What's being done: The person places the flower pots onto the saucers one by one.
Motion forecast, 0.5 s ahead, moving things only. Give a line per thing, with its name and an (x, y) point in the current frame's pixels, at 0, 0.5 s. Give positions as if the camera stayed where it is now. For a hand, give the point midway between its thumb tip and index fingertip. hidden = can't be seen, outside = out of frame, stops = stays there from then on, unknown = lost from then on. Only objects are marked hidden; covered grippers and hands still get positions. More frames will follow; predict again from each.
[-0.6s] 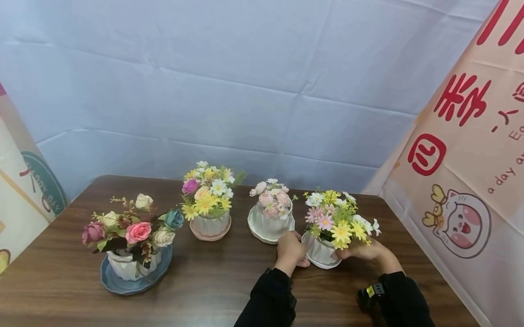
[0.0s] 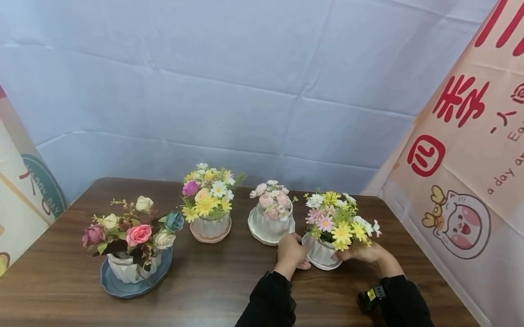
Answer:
left hand: (310, 243) (298, 247)
right hand: (340, 255) (340, 238)

